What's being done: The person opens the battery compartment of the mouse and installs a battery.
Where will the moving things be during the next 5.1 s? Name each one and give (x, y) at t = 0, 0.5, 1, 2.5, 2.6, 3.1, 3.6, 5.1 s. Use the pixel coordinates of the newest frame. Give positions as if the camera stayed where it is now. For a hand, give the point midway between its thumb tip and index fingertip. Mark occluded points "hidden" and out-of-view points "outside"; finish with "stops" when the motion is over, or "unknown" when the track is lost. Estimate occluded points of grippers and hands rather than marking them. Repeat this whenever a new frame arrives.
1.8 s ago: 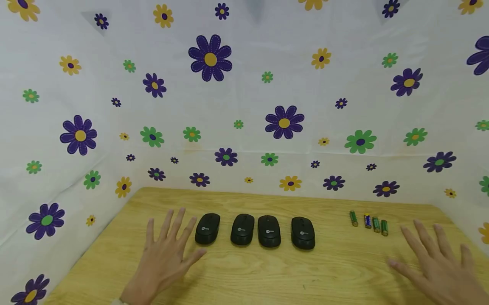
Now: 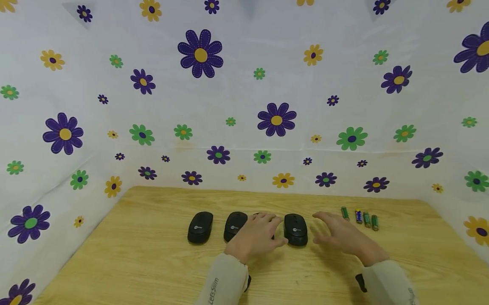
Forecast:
black wireless mouse: (296, 230) (296, 230) (298, 231) (298, 219) (300, 221) (299, 229) (296, 241) (297, 256)
black battery cover: hidden hidden hidden (299, 206) (300, 206) (300, 213) (298, 223) (299, 236)
left hand: (285, 227) (294, 229) (293, 228) (294, 204) (294, 207) (292, 216) (290, 229) (291, 243)
right hand: (311, 226) (303, 228) (299, 229) (302, 211) (303, 211) (302, 213) (299, 223) (298, 239)

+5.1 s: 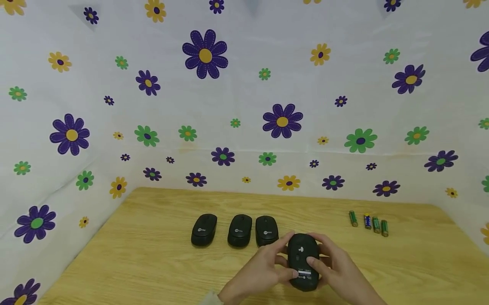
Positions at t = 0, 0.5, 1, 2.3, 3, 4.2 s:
black battery cover: (305, 241) (306, 237) (306, 237) (323, 223) (328, 235) (337, 240)
right hand: (304, 244) (305, 242) (306, 241) (327, 221) (331, 229) (343, 230)

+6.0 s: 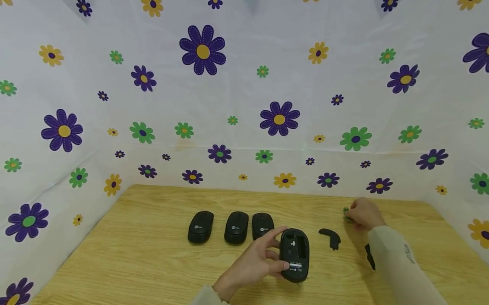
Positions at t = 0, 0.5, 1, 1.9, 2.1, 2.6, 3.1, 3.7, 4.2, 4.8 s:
green AA battery: (347, 214) (344, 214) (342, 214) (334, 216) (332, 216) (327, 220) (321, 226) (315, 228) (311, 230) (306, 234)
right hand: (347, 213) (343, 212) (340, 211) (331, 211) (329, 211) (324, 215) (317, 218) (312, 220) (309, 222) (303, 226)

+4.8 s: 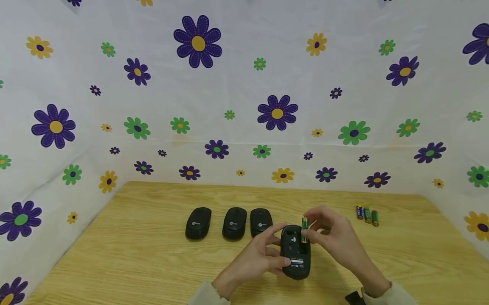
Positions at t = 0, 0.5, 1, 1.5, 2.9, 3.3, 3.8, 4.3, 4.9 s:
black wireless mouse: (296, 252) (294, 249) (294, 247) (294, 249) (295, 234) (298, 220) (305, 226) (310, 226) (311, 227)
green AA battery: (305, 230) (301, 234) (300, 237) (301, 239) (299, 224) (303, 213) (309, 220) stops
left hand: (289, 237) (288, 235) (287, 234) (288, 236) (285, 225) (290, 217) (299, 222) (305, 226) (296, 221)
right hand: (302, 221) (297, 228) (297, 221) (294, 225) (299, 219) (305, 211) (312, 217) (316, 217) (320, 211)

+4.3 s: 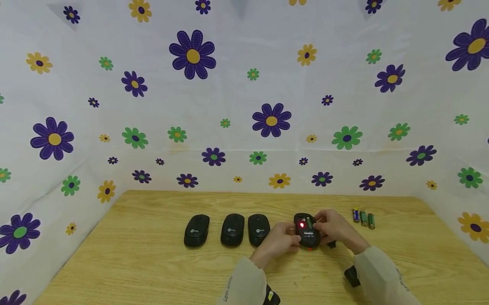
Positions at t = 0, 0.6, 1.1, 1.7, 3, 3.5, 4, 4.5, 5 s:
black wireless mouse: (232, 230) (232, 230) (232, 230) (232, 230) (228, 226) (223, 224) stops
left hand: (301, 230) (292, 225) (275, 219) (260, 212) (255, 228) (256, 230) (257, 233) (258, 231) (260, 222)
right hand: (313, 220) (316, 215) (310, 210) (285, 210) (266, 226) (268, 232) (266, 233) (266, 233) (267, 222)

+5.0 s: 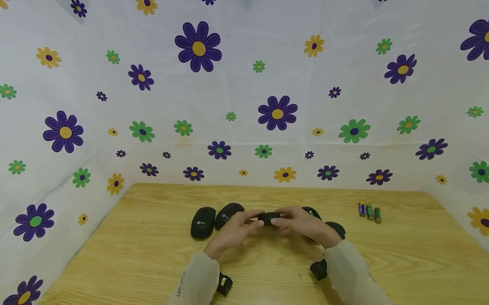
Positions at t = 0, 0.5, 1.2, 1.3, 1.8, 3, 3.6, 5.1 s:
black wireless mouse: (268, 219) (267, 221) (272, 234) (273, 235) (273, 241) (274, 242) (274, 241) (269, 236)
black battery cover: hidden (268, 208) (273, 217) (274, 217) (275, 222) (276, 218) (277, 216) (286, 221)
left hand: (265, 216) (263, 208) (268, 220) (268, 221) (271, 229) (272, 230) (270, 228) (265, 224)
right hand: (272, 215) (270, 217) (275, 219) (275, 220) (275, 225) (275, 224) (276, 220) (283, 222)

